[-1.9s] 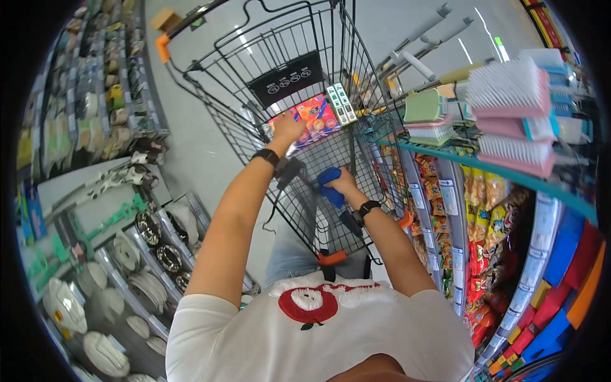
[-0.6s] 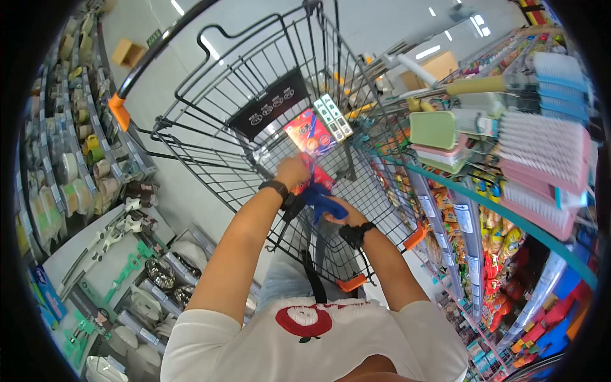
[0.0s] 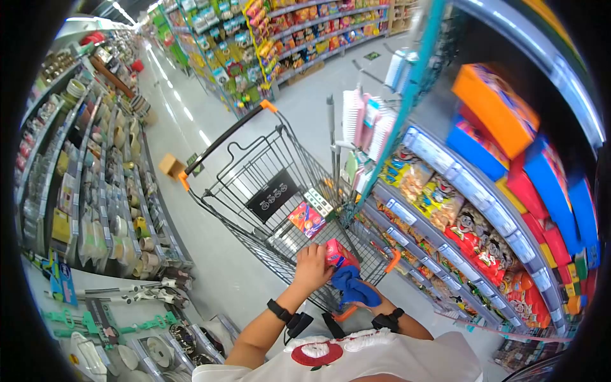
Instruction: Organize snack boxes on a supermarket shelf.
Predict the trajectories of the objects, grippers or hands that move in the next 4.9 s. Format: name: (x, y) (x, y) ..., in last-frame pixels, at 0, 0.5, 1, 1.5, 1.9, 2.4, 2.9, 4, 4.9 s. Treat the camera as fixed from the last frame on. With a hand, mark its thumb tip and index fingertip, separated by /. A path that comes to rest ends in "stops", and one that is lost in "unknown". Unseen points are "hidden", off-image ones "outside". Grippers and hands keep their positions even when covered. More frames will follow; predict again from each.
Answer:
blue cloth: (353, 287) (383, 311) outside outside outside outside outside outside outside
red and pink puff snack box: (338, 260) (339, 327) outside outside outside outside outside outside outside
left hand: (331, 269)/(323, 245) (338, 340)/(318, 323) outside outside outside outside outside outside outside
right hand: (355, 292)/(351, 278) (382, 315)/(408, 284) outside outside outside outside outside outside outside/(329, 370)

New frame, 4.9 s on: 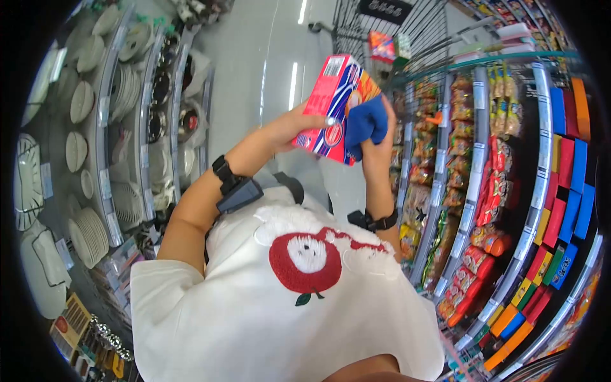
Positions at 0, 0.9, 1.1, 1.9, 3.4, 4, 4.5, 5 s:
blue cloth: (366, 125) (450, 90) (462, 77) (464, 37) (488, 270) (491, 334) (489, 343) (507, 329)
red and pink puff snack box: (336, 107) (438, 62) (446, 54) (442, 19) (518, 227) (531, 330) (524, 339) (535, 329)
left hand: (336, 119)/(342, 99) (429, 54)/(431, 58) (435, 54)/(431, 50) (431, 30)/(427, 12) (488, 196)/(518, 162) (523, 330)/(552, 298) (510, 342)/(552, 311) (538, 325)/(556, 305)
right hand: (354, 124)/(383, 99) (451, 83)/(446, 82) (460, 70)/(462, 71) (459, 40)/(464, 28) (498, 274)/(502, 254) (501, 327)/(496, 344) (499, 338)/(503, 340) (510, 328)/(517, 334)

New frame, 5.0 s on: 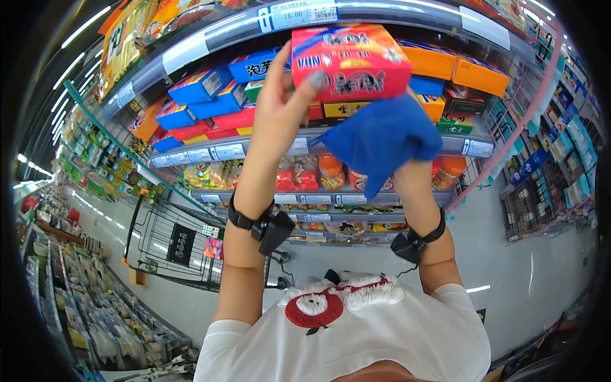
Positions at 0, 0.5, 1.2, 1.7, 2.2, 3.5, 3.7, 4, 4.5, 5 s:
blue cloth: (384, 138) (357, 121) (214, 296) (207, 286) (216, 260) (213, 248) (213, 247) (200, 254) (162, 254) (146, 230)
red and pink puff snack box: (349, 64) (331, 48) hidden hidden hidden hidden hidden hidden hidden hidden
green and white snack box: (211, 233) (211, 233) (211, 233) (211, 233) (211, 233) (210, 233) (207, 232) (190, 230) (145, 229) (122, 246)
left hand: (324, 79)/(293, 47) (319, 77)/(276, 54) (202, 310)/(203, 305) (172, 312)/(175, 309) (173, 249)/(176, 250) (202, 231)/(203, 231) (196, 228)/(196, 228) (178, 233)/(178, 222) (139, 231)/(125, 222) (112, 239)/(111, 232)
right hand: (375, 136)/(397, 92) (340, 123)/(387, 70) (221, 299)/(206, 285) (202, 285)/(203, 274) (212, 259)/(216, 257) (210, 242)/(221, 238) (211, 242)/(219, 239) (197, 247)/(204, 244) (158, 250)/(160, 235) (147, 230)/(145, 212)

